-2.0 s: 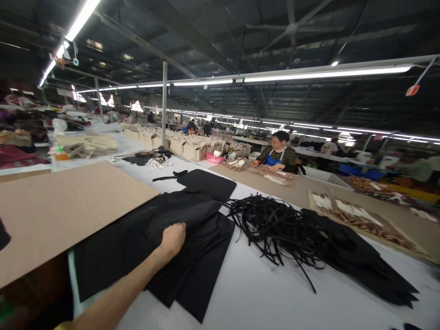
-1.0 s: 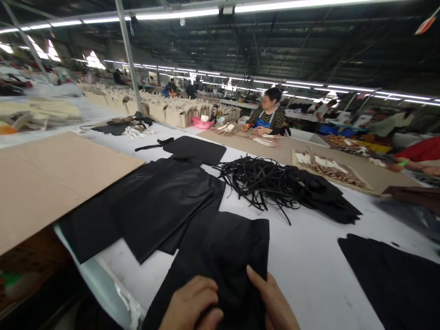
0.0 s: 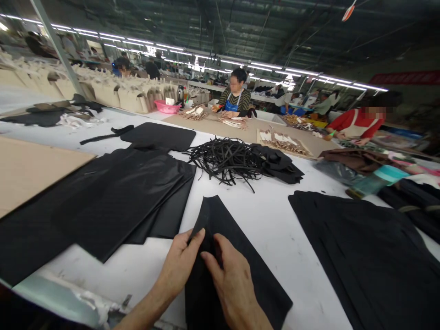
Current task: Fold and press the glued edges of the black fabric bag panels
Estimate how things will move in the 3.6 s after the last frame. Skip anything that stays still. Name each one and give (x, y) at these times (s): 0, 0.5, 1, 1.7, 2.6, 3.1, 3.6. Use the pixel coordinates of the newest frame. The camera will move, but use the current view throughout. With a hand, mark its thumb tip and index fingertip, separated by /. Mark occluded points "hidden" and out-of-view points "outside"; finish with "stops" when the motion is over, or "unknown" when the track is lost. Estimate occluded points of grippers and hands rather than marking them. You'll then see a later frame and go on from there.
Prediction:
black fabric bag panel: (230, 266) (214, 275) (223, 274) (234, 296) (231, 306) (224, 312) (231, 300)
left hand: (207, 229)/(210, 238) (201, 240)/(200, 256) (172, 224)/(170, 230) (184, 223)/(178, 207) outside/(225, 284) (154, 326)/(186, 302) (177, 270)/(180, 258)
right hand: (206, 254)/(210, 236) (225, 242)/(223, 254) (280, 245)/(273, 247) (310, 285)/(317, 300) outside/(240, 303) outside (287, 312)/(278, 298)

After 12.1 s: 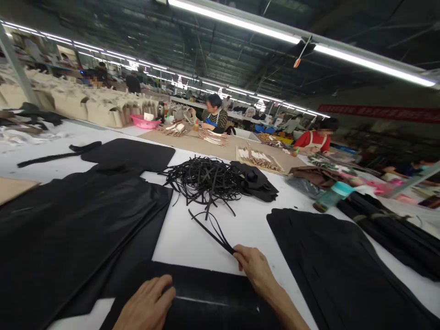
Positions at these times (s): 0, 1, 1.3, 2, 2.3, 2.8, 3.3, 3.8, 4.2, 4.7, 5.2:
thin black strip: (214, 237) (236, 256) (241, 277) outside outside outside outside (208, 318) (207, 312) stops
thin black strip: (220, 230) (256, 250) (225, 315) hidden hidden hidden outside stops
thin black strip: (203, 218) (195, 218) (188, 225) stops
left hand: (160, 302)/(177, 294) (187, 226)/(189, 225) (218, 250)/(226, 246) outside outside outside outside (165, 308)/(151, 329) (163, 300)/(150, 319) (162, 302)/(152, 315) (163, 302)/(154, 313)
right hand: (237, 254)/(235, 263) (269, 283)/(271, 299) (271, 313)/outside outside outside outside outside (267, 319)/outside (262, 314)/(266, 329) (263, 311)/(266, 328) (264, 310)/(266, 327)

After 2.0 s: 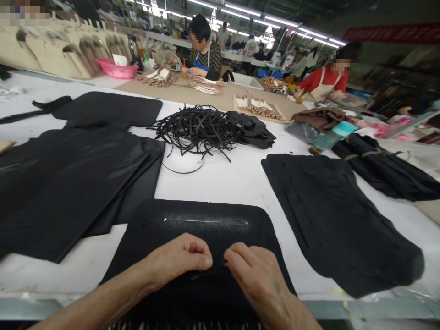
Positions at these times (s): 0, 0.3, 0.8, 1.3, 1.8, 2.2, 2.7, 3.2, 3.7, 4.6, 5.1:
thin black strip: (218, 266) (217, 262) (216, 261) (209, 250) (205, 230) (205, 227) (203, 226) (203, 226) (207, 226) (208, 226) (202, 225)
left hand: (214, 261)/(209, 269) (216, 267)/(213, 275) (208, 267)/(205, 280) (170, 246)/(163, 260) (168, 226)/(160, 239) (167, 222)/(159, 234) (166, 223)/(161, 232) (167, 223)/(161, 230) (163, 222)/(160, 230) (161, 222)/(157, 227) (156, 222)/(160, 217)
right hand: (229, 261)/(228, 267) (226, 259)/(217, 256) (236, 265)/(230, 247) (255, 245)/(256, 260) (253, 228)/(252, 239) (249, 225)/(252, 233) (250, 223)/(252, 232) (251, 223)/(252, 232) (249, 223)/(251, 234) (248, 224)/(251, 232) (258, 243)/(243, 228)

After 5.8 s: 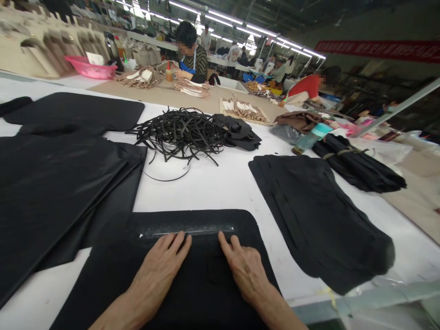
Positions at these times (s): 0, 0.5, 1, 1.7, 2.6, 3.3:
thin black strip: (210, 269) (210, 269) (210, 269) (200, 275) (200, 231) (207, 229)
left hand: (167, 256)/(190, 239) (127, 274)/(157, 247) (113, 270)/(131, 250) (184, 287)/(183, 298) (145, 231)/(138, 240) (157, 225)/(154, 231)
right hand: (237, 251)/(221, 234) (257, 257)/(237, 238) (260, 256)/(254, 240) (217, 256)/(216, 257) (240, 229)/(248, 242) (247, 229)/(255, 241)

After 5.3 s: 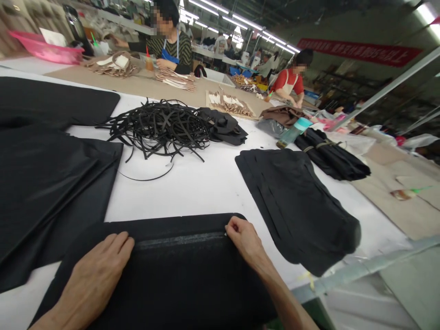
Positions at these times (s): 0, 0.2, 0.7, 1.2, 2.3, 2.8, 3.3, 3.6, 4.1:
black fabric bag panel: (175, 275) (175, 275) (175, 275) (175, 275) (175, 275) (175, 275) (175, 275) (166, 281) (166, 290)
thin black strip: (180, 235) (183, 234) (182, 235) (171, 238) (178, 237) (178, 237) hidden hidden hidden
right hand: (230, 227)/(232, 235) (230, 227)/(232, 235) (231, 226)/(235, 230) (192, 250)/(179, 237) (216, 246)/(206, 234) (241, 240)/(231, 237) (185, 231)/(180, 227) (181, 228)/(184, 224) (196, 215)/(199, 221)

